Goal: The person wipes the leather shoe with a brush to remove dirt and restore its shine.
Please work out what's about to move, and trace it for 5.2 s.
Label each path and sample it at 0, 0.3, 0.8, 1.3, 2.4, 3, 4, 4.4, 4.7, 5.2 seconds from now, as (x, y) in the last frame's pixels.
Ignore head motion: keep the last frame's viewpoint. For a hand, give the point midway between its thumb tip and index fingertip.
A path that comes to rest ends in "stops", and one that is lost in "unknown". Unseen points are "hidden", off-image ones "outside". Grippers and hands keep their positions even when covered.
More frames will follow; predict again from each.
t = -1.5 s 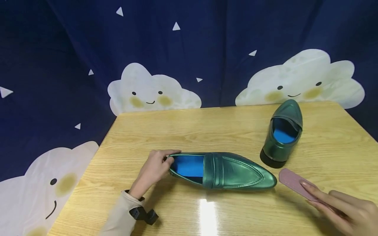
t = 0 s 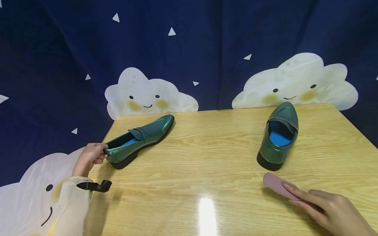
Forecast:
shiny green leather loafer: (279, 135) (279, 135) (279, 135) (279, 135) (272, 163) (275, 181) stops
pink shoe brush: (291, 191) (290, 192) (289, 198) (286, 202) (282, 204) (267, 201) (252, 172) (245, 169) (243, 185) (243, 184)
right hand: (295, 200) (295, 200) (292, 204) (287, 206) (282, 206) (268, 201) (251, 174) (246, 171) (242, 183) (241, 183)

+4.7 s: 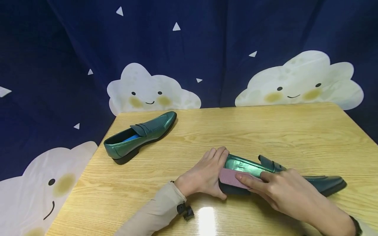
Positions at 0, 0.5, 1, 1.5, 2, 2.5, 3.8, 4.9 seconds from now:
pink shoe brush: (247, 182) (246, 182) (248, 175) (251, 168) (254, 170) (257, 172) (266, 179) (267, 182)
right hand: (245, 181) (244, 181) (247, 177) (250, 173) (253, 175) (257, 178) (268, 182) (270, 187)

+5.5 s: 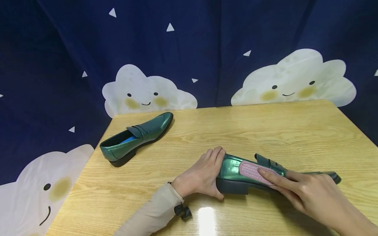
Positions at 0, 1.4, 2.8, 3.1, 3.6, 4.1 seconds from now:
pink shoe brush: (267, 176) (267, 184) (279, 180) (276, 183) stops
right hand: (269, 183) (272, 186) (283, 186) (281, 188) stops

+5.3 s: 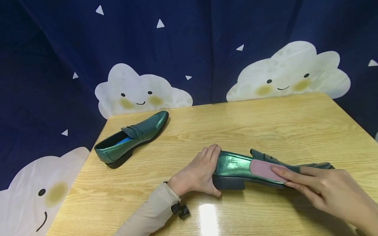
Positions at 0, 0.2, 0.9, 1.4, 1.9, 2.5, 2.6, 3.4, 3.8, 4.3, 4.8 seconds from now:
shiny green leather loafer: (268, 169) (267, 169) (268, 169) (268, 170) (267, 169) (267, 169) (267, 169) (266, 168) (264, 168) (261, 168) (258, 167)
pink shoe brush: (279, 174) (283, 173) (278, 178) (286, 177) (288, 176) (289, 175) (289, 175) (294, 175) (293, 175) (288, 174) (282, 181)
left hand: (223, 171) (223, 171) (223, 171) (223, 171) (223, 171) (223, 171) (223, 171) (221, 168) (220, 168) (216, 167) (213, 166)
right hand: (281, 180) (287, 180) (282, 183) (288, 183) (290, 180) (290, 181) (290, 181) (296, 180) (295, 183) (291, 183) (286, 185)

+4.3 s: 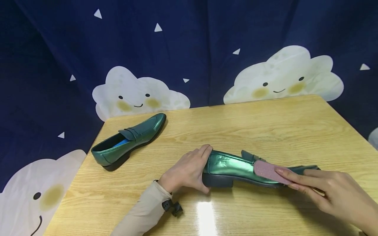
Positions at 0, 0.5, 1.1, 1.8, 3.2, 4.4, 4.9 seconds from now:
shiny green leather loafer: (257, 170) (254, 169) (246, 168) (243, 167) (243, 167) hidden (243, 168)
pink shoe brush: (283, 176) (277, 183) (270, 179) (263, 178) (268, 178) (279, 174) (282, 177)
left hand: (213, 169) (210, 168) (203, 167) stops
right hand: (286, 184) (281, 186) (273, 184) (266, 182) (272, 184) (284, 181) (286, 182)

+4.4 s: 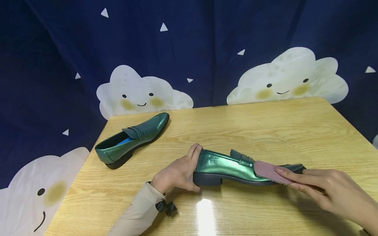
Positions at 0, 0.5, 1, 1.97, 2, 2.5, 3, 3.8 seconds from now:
pink shoe brush: (283, 176) (286, 179) (286, 182) (297, 176) (299, 175) (318, 169) (316, 169) (299, 173)
right hand: (287, 183) (290, 183) (292, 184) (303, 182) (304, 180) (320, 170) (320, 170) (303, 179)

